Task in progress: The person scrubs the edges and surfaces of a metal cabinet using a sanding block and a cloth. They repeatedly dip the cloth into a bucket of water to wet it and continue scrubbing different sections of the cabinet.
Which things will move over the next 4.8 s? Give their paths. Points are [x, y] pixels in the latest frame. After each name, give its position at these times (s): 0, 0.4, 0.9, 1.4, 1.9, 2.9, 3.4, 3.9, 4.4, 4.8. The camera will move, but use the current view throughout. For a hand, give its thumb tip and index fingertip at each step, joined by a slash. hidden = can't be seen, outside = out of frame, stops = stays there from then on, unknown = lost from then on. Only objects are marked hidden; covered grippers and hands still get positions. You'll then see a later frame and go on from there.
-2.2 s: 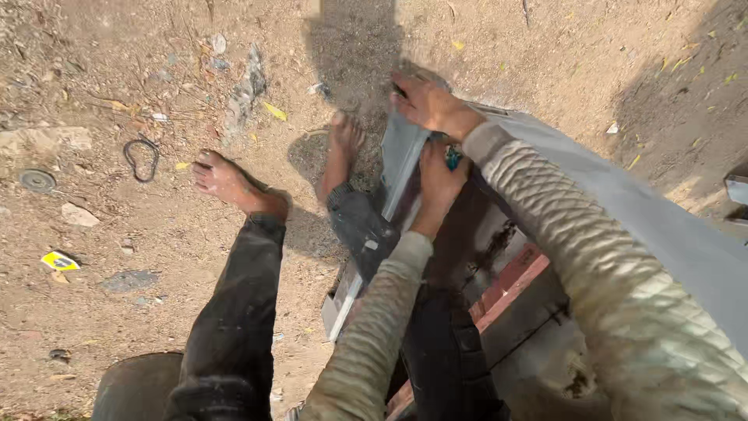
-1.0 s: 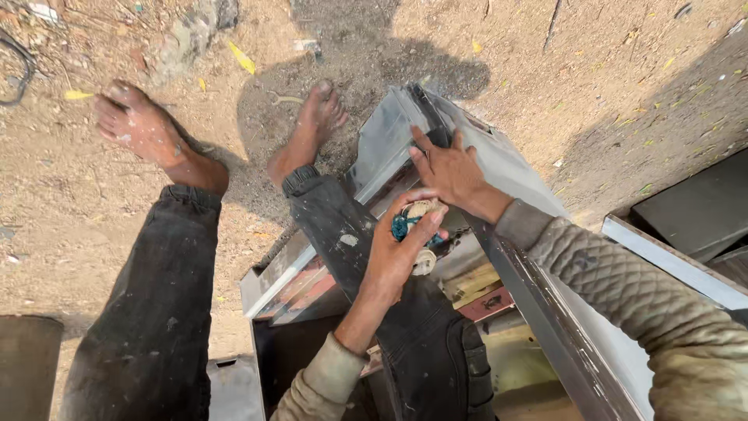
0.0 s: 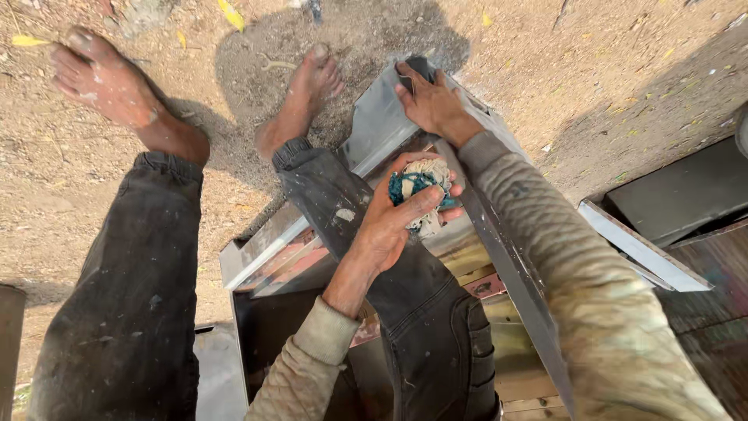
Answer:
teal and beige cloth rag: [421, 191] [434, 203] [437, 189] [437, 192] [429, 202] [310, 204] [302, 203] [300, 199] [285, 191] [398, 78]
dark sandpaper pad: [415, 74] [418, 86] [436, 102] [421, 80] [414, 91] [451, 106] [444, 111] [448, 108] [407, 69] [501, 145]
left hand: [435, 198]/[438, 166] [457, 200]/[456, 171] [468, 212]/[463, 183] [467, 211]/[459, 182] [468, 214]/[453, 181] [339, 222]/[331, 171] [337, 212]/[338, 162] [344, 211]/[343, 168] [330, 199]/[314, 151] [426, 92]/[400, 63]
right hand: [400, 113]/[406, 79] [408, 110]/[411, 79] [414, 122]/[414, 89] [406, 106]/[410, 75] [408, 119]/[410, 88] [428, 160]/[434, 115] [427, 161]/[443, 116] [411, 141]/[417, 103] [399, 110]/[404, 80] [478, 178]/[473, 133]

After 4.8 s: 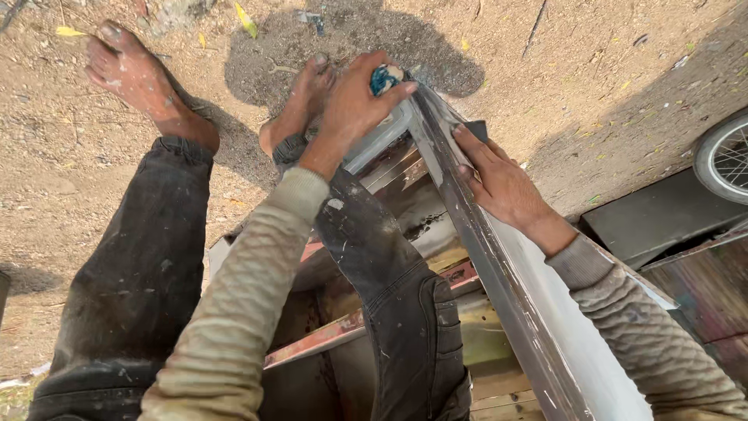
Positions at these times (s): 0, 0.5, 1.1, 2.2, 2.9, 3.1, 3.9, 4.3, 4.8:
teal and beige cloth rag: [386, 80] [430, 145] [292, 242] [312, 225] [305, 216] [319, 220] [405, 122] [502, 327] hidden
dark sandpaper pad: [472, 136] [508, 204] [435, 175] [439, 152] [459, 200] [465, 202] [512, 211] [603, 260] hidden
left hand: [409, 91]/[388, 67] [433, 143]/[420, 131] [272, 196]/[335, 188] [307, 212]/[351, 186] [286, 223]/[336, 179] [294, 221]/[341, 174] [420, 127]/[406, 116] [519, 324]/[507, 301] unknown
right hand: [454, 163]/[449, 126] [498, 209]/[491, 174] [435, 201]/[426, 174] [441, 204]/[436, 159] [454, 220]/[449, 186] [444, 212]/[436, 182] [527, 262]/[491, 201] [606, 283]/[598, 218] unknown

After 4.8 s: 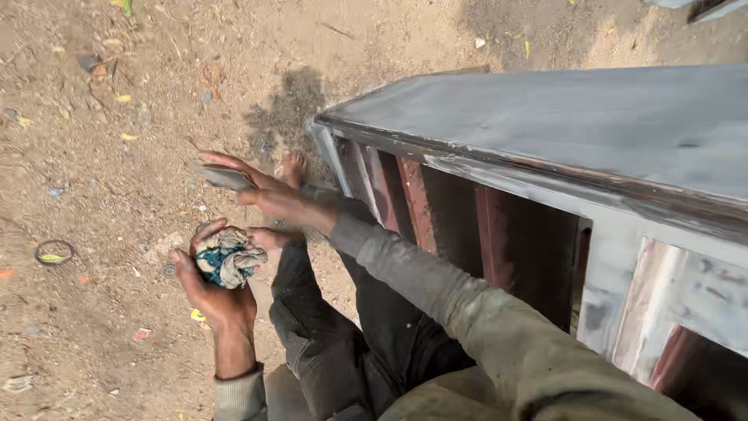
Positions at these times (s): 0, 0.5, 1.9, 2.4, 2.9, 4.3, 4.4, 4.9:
teal and beige cloth rag: [228, 257] [394, 217] [307, 211] [336, 170] [345, 154] [341, 165] [341, 164] [343, 173]
dark sandpaper pad: [224, 177] [377, 140] [305, 193] [326, 145] [332, 146] [330, 149] [327, 146] [329, 152]
left hand: [179, 247]/[227, 223] [397, 155]/[405, 147] [299, 221]/[306, 214] [329, 168]/[338, 174] [345, 159]/[346, 156] [339, 170]/[340, 164] [340, 168]/[340, 162] [339, 177]/[341, 172]
right hand: [239, 191]/[207, 144] [438, 146]/[405, 130] [297, 207]/[312, 198] [336, 152]/[328, 155] [339, 157]/[334, 158] [333, 153]/[327, 148] [333, 152]/[327, 148] [338, 157]/[331, 165]

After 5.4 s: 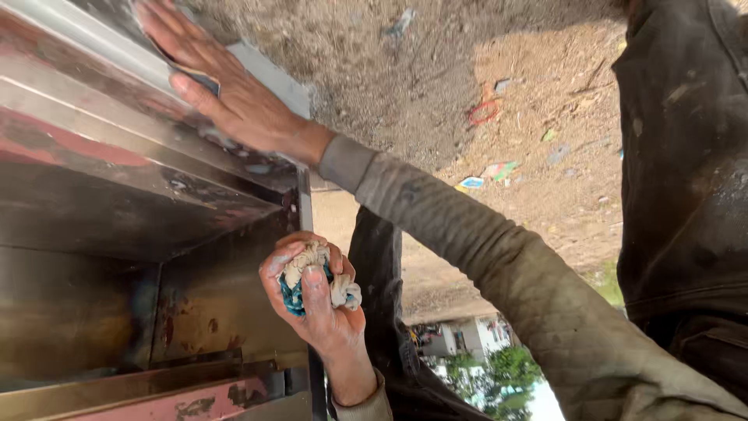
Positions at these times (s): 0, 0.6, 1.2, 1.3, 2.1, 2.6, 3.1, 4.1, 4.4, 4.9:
teal and beige cloth rag: [313, 280] [302, 275] [319, 257] [312, 260] [304, 267] [302, 257] [226, 18] [562, 267] outside hidden
dark sandpaper pad: [189, 71] [253, 90] [304, 154] [279, 130] [291, 121] [274, 86] [466, 83] [514, 150] outside hidden
left hand: [310, 264]/[294, 244] [304, 271]/[289, 246] [322, 245]/[301, 225] [314, 255]/[299, 231] [301, 253]/[285, 232] [316, 268]/[277, 231] [237, 17]/outside [355, 188]/[356, 155] unknown
right hand: [233, 105]/[219, 54] [266, 115]/[256, 72] [291, 146]/[291, 101] [273, 136]/[271, 86] [261, 107]/[252, 63] [280, 102]/[276, 67] [449, 97]/[428, 82] [533, 159]/[501, 131] outside unknown

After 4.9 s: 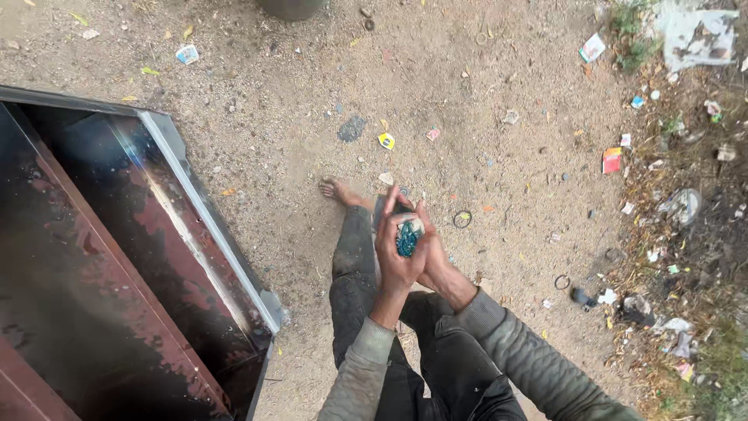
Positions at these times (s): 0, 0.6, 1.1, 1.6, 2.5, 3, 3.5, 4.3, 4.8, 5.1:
teal and beige cloth rag: [407, 235] outside outside outside outside outside outside outside outside outside
dark sandpaper pad: [387, 210] outside outside outside outside outside outside stops
left hand: [424, 227]/[409, 210] outside outside outside outside outside outside outside outside outside
right hand: [417, 197]/[393, 190] outside outside outside outside outside outside outside outside outside

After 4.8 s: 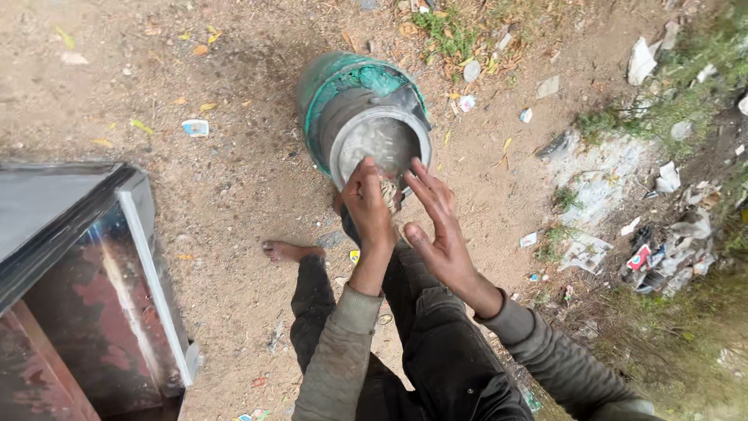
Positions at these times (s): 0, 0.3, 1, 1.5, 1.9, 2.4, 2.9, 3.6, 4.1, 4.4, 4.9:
teal and beige cloth rag: [387, 193] [394, 185] hidden hidden hidden outside outside outside outside outside outside
left hand: [374, 169]/[389, 178] [392, 185]/[385, 156] [370, 190]/[382, 148] [457, 180]/[453, 146] unknown
right hand: [408, 218]/[408, 167] [412, 196]/[394, 170] [387, 196]/[371, 203] [430, 239]/[437, 168] unknown

